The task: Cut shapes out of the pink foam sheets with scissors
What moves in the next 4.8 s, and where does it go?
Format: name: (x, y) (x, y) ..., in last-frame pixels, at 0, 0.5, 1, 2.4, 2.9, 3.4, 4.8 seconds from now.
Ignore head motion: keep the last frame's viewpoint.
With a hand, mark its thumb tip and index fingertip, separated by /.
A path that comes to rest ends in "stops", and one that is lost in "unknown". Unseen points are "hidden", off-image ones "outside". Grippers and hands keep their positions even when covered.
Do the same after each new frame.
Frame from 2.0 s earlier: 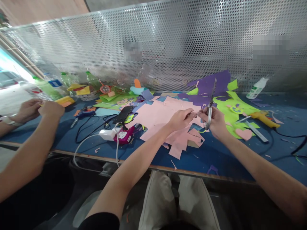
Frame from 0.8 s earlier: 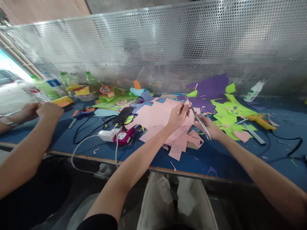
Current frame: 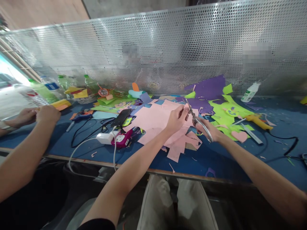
left hand: (189, 107)/(187, 116) (189, 107)/(187, 116) (188, 107)/(186, 116) (185, 103)/(184, 109) (188, 105)/(185, 113) stops

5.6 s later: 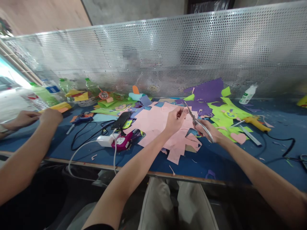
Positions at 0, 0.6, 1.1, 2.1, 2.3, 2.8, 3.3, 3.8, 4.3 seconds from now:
metal scissors: (196, 121) (195, 121) (217, 107) (211, 108) stops
small pink foam piece: (186, 111) (184, 107) (192, 115) (194, 117) stops
left hand: (189, 109)/(186, 116) (184, 106)/(183, 113) (193, 116)/(191, 120) (191, 118)/(191, 119) (191, 118)/(191, 119) (189, 118)/(189, 119) (192, 116)/(193, 116) (192, 119)/(193, 121) (194, 117)/(194, 117)
right hand: (196, 126)/(197, 129) (193, 127)/(195, 129) (201, 114)/(202, 115) (196, 118)/(201, 115) stops

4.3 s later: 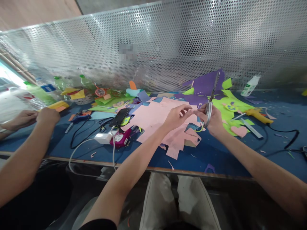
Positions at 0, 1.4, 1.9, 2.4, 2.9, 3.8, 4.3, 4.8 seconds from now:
metal scissors: (211, 101) (195, 114) (196, 114) (208, 104) (201, 107) (206, 105) (199, 109) (197, 115)
small pink foam piece: (194, 111) (187, 107) (185, 107) (190, 111) (191, 116) (193, 112) (186, 105) (185, 105)
left hand: (193, 111)/(192, 111) (190, 106)/(189, 109) (189, 107)/(188, 109) (192, 110)/(189, 112) (194, 119)/(189, 118) (194, 114)/(191, 116) (185, 105)/(187, 109) (184, 106)/(185, 110)
right hand: (195, 111)/(202, 109) (197, 121)/(196, 124) (192, 120)/(202, 123) (199, 109)/(201, 111) (192, 116)/(197, 112) (195, 112)/(199, 112) (193, 115)/(196, 117) (192, 119)/(197, 122)

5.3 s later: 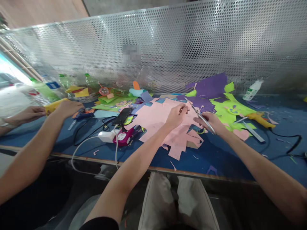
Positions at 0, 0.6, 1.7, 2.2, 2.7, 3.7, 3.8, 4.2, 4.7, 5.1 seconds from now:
metal scissors: (200, 116) (197, 116) (197, 117) (197, 116) (198, 117) (206, 109) (210, 107) (216, 104) (198, 114) (196, 118)
small pink foam piece: (189, 105) (188, 103) (190, 105) (189, 104) (190, 105) (190, 111) (193, 115) (196, 114) (185, 100) (187, 107)
left hand: (187, 107)/(188, 112) (188, 105)/(187, 112) (191, 107)/(189, 114) (190, 106)/(187, 115) (190, 107)/(188, 115) (189, 112)/(188, 117) (190, 115)/(188, 120) (193, 116)/(192, 121) (182, 103)/(183, 109) (187, 108)/(186, 114)
right hand: (194, 119)/(200, 124) (193, 120)/(197, 124) (196, 120)/(198, 127) (194, 120)/(197, 125) (196, 120)/(200, 126) (197, 118)/(201, 118) (196, 118)/(202, 118) (199, 114)/(206, 116) (193, 120)/(198, 122) (194, 121)/(198, 127)

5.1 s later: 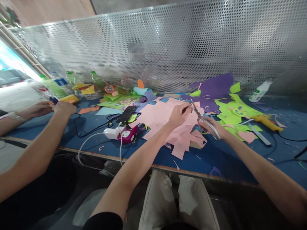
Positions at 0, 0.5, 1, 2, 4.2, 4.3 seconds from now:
metal scissors: (201, 118) (202, 118) (201, 118) (212, 105) (209, 108) (207, 117)
small pink foam piece: (192, 107) (193, 107) (193, 107) (201, 113) (194, 104) (191, 100)
left hand: (192, 107)/(191, 113) (193, 108)/(191, 114) (193, 108)/(191, 114) (198, 114)/(196, 118) (193, 106)/(193, 111) (191, 101)/(189, 107)
right hand: (198, 121)/(202, 127) (200, 122)/(200, 127) (197, 121)/(204, 128) (202, 115)/(205, 112) (202, 114)/(205, 117) (199, 118)/(204, 121)

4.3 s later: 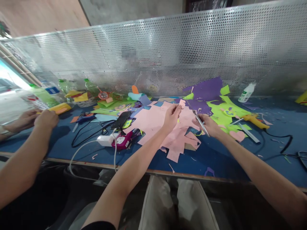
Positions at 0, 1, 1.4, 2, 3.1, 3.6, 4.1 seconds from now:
metal scissors: (199, 119) (193, 118) (193, 119) (194, 120) stops
small pink foam piece: (182, 103) (184, 107) (185, 107) (183, 104) (185, 108) (185, 108) (187, 109)
left hand: (182, 104)/(181, 110) (185, 107)/(184, 113) (185, 107)/(183, 114) (182, 106)/(182, 111) (185, 110)/(183, 115) stops
right hand: (192, 121)/(197, 123) (189, 124)/(194, 128) (190, 124)/(194, 129) (191, 124)/(195, 127) (194, 125)/(197, 128) (193, 125)/(199, 128) (196, 125)/(197, 129)

